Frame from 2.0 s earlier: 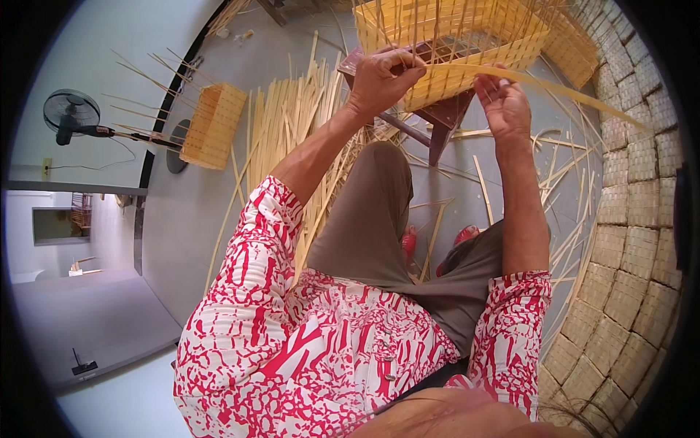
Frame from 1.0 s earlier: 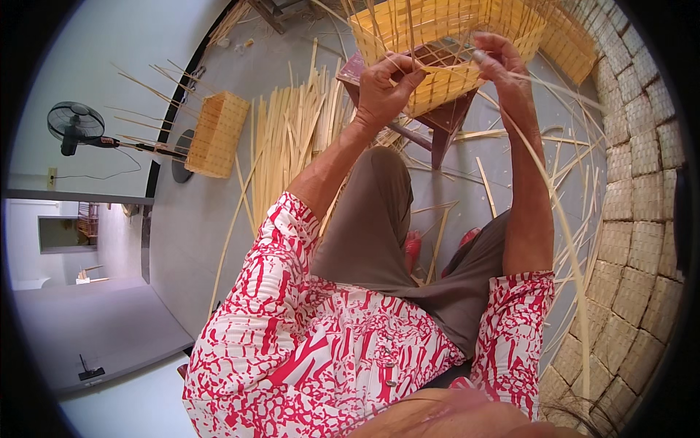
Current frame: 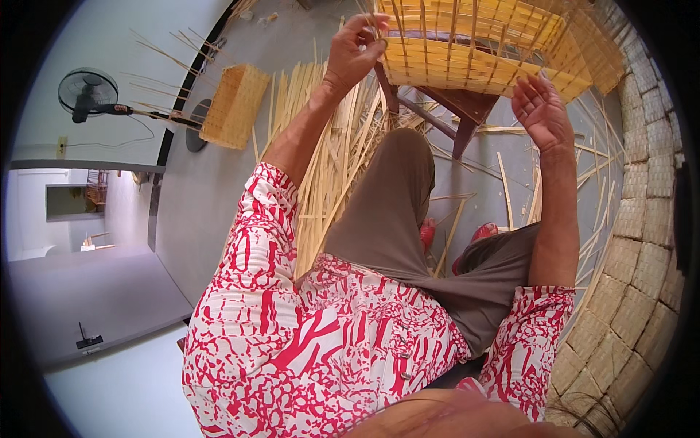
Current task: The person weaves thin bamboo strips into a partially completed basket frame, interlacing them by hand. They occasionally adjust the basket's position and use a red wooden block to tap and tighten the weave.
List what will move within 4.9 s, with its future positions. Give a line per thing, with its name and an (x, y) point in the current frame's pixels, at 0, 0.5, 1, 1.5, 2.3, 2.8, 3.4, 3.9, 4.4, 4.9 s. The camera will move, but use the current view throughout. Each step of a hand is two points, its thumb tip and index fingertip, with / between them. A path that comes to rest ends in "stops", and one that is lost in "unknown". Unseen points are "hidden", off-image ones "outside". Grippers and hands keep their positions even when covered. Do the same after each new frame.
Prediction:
yellow woven bamboo basket with upright stakes: (481, 46) (481, 42) (486, 32) (488, 32) (452, 34) (443, 35) (443, 28) (442, 34) (445, 39) (428, 41)
thin flat bamboo strip: (481, 53) (489, 56) (539, 85) (541, 86) (569, 83) (546, 78) (559, 188) (567, 149) (603, 68) (565, 83)
left hand: (384, 42)/(388, 21) (449, 98)/(455, 92) (499, 63)/(501, 55) (501, 57)/(498, 50) (421, 39)/(425, 34) (495, 54)/(492, 51) (497, 58)/(493, 52) (494, 56)/(490, 52) (492, 38)/(491, 34) (438, 31)/(438, 28)
right hand: (540, 73)/(528, 76) (556, 84)/(549, 75) (547, 74)/(537, 53) (536, 58)/(523, 46) (557, 75)/(548, 77) (563, 95)/(564, 90) (500, 59)/(508, 30) (560, 53)/(560, 36) (589, 87)/(576, 78) (546, 81)/(556, 66)

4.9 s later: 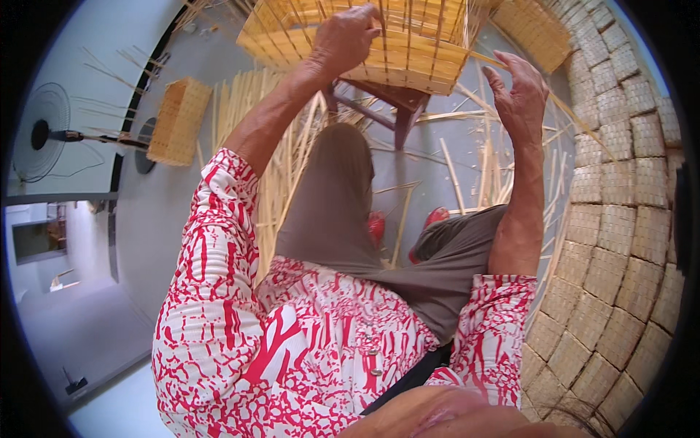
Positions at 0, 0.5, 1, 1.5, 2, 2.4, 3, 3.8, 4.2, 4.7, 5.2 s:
yellow woven bamboo basket with upright stakes: (366, 38) (357, 52) (350, 47) (356, 55) (367, 60) (389, 60) (416, 35) (411, 34) (414, 41) (419, 37) (418, 43)
thin flat bamboo strip: (509, 68) (513, 104) (518, 90) (508, 79) (505, 60) (526, 73) (494, 41) (485, 149) (502, 152) (517, 146) (480, 34)
left hand: (377, 28)/(377, 25) (413, 58)/(409, 48) (396, 65)/(394, 56) (397, 73)/(393, 66) (389, 73)/(384, 55) (416, 74)/(416, 59) (395, 55)/(386, 50) (408, 64)/(402, 56) (405, 65)/(400, 56) stops
right hand: (489, 68)/(499, 52) (433, 70)/(438, 69) (425, 64)/(436, 65) (415, 64)/(431, 63) (414, 61)/(424, 62) (436, 63)/(448, 61) (434, 60)/(434, 64) (439, 31)/(431, 38) (456, 35)/(449, 43) (490, 33)/(485, 26) (514, 47)/(499, 48)

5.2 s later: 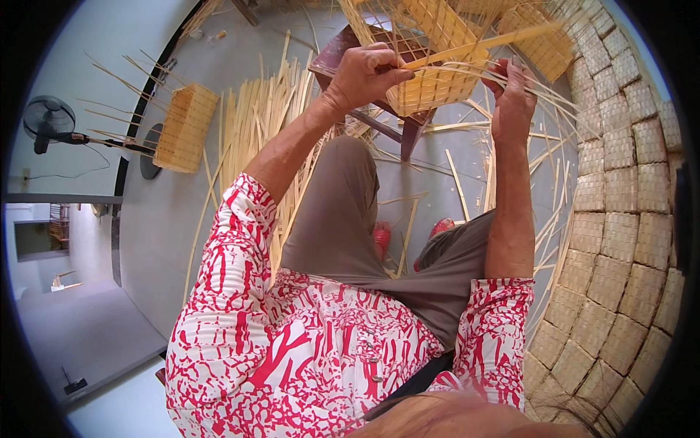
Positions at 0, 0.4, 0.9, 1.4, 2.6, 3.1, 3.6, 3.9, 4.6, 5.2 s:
yellow woven bamboo basket with upright stakes: (420, 57) (405, 50) (384, 62) (380, 58) (386, 61) (375, 77) (396, 63) (391, 63) (410, 45) (398, 22)
thin flat bamboo strip: (481, 46) (486, 48) (463, 71) (443, 81) (503, 91) (490, 74) (494, 61) (488, 59) (428, 39) (453, 137)
left hand: (408, 74)/(401, 65) (368, 66)/(365, 61) (333, 68)/(340, 55) (327, 37)/(319, 22) (401, 73)/(396, 67) (385, 100)/(383, 96) (367, 112)/(368, 93) (375, 112)/(373, 95) (362, 71)/(351, 69) (370, 82)/(363, 74)
right hand: (514, 59)/(500, 60) (482, 57)/(504, 33) (463, 68)/(459, 64) (447, 86)/(436, 77) (415, 78)/(417, 69) (400, 89)/(418, 81) (384, 100)/(410, 92) (386, 98)/(408, 89) (411, 68)/(407, 57) (385, 71)/(370, 53)

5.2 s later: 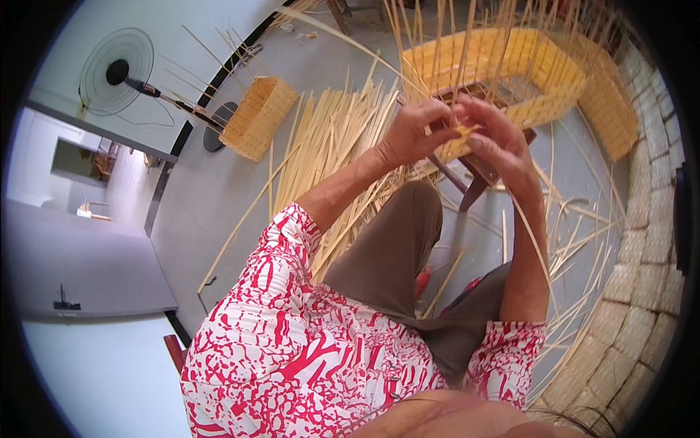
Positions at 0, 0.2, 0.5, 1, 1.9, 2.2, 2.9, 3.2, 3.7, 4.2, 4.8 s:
yellow woven bamboo basket with upright stakes: (492, 85) (493, 82) (492, 86) (493, 101) (486, 94) (483, 91) (486, 86) (491, 89) (486, 101) (480, 104) (472, 106)
thin flat bamboo strip: (514, 203) (520, 199) (523, 186) (511, 107) (480, 99) (478, 91) (514, 145) (524, 141) (500, 101) (503, 111) (517, 118)
left hand: (455, 133)/(451, 125) (457, 134)/(451, 124) (455, 130)/(450, 120) (448, 126)/(447, 115) (404, 100)/(403, 98) (399, 94)/(395, 82) (478, 105)/(480, 99) (484, 99)/(484, 94) (480, 94)/(483, 93) (467, 103)/(472, 98) (502, 121)/(506, 110)
right hand: (473, 131)/(464, 109) (494, 116)/(488, 113) (500, 98)/(495, 98) (520, 107)/(511, 104) (533, 105)/(531, 105) (527, 107)/(525, 105) (503, 98)/(500, 72) (525, 101)/(517, 96) (533, 109)/(532, 98) (549, 139)/(553, 131) (549, 140)/(545, 128)

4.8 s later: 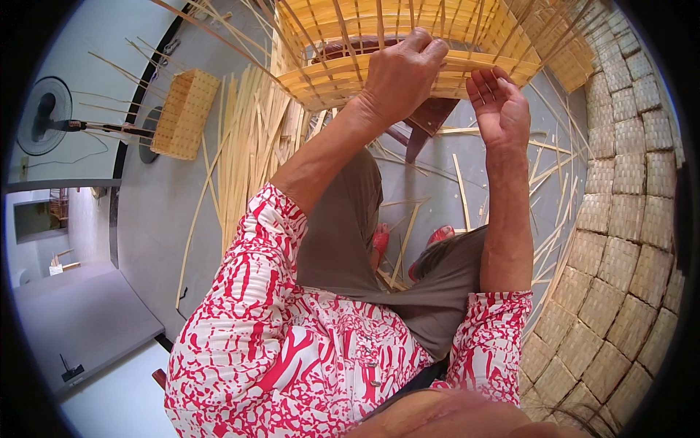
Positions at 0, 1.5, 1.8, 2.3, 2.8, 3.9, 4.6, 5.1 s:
yellow woven bamboo basket with upright stakes: (405, 53) (418, 53) (418, 52) (414, 60) (417, 76) (420, 47) (428, 57) (431, 42)
left hand: (442, 64)/(445, 51) (452, 49)/(452, 46) (451, 48)/(454, 47) (449, 47)/(446, 48) (429, 57)/(449, 55) (307, 23)/(289, 10) (285, 48)/(270, 42) (265, 225)/(266, 222)
right hand: (501, 78)/(495, 66) (513, 66)/(522, 53) (502, 60)/(502, 61) (497, 54)/(501, 62) (496, 56)/(499, 59) (487, 55)/(486, 52) (504, 61)/(498, 47) (533, 148)/(528, 143)

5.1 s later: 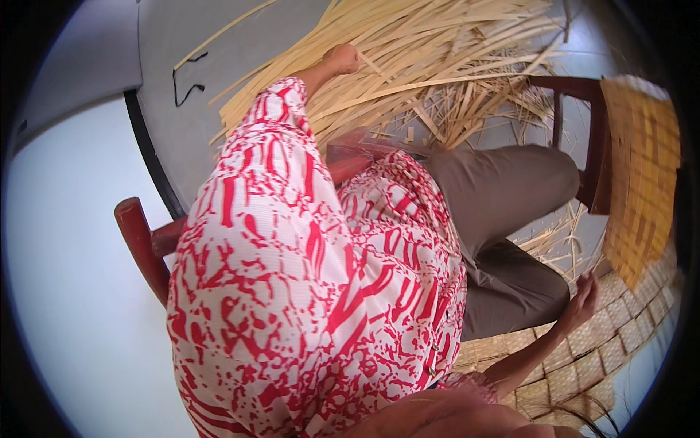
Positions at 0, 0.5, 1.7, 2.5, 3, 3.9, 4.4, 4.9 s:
long flat bamboo strip: hidden hidden hidden (497, 275) (593, 205) (609, 218) (605, 226) (604, 226)
left hand: (354, 60)/(355, 58) (345, 59)/(343, 47) unknown
right hand: (590, 279)/(590, 271) (576, 267)/(578, 257) (548, 251)/(550, 246) (497, 285)/(504, 283) (542, 331)/(535, 330) (586, 278)/(586, 277) (598, 251)/(601, 249) (596, 238)/(599, 234)

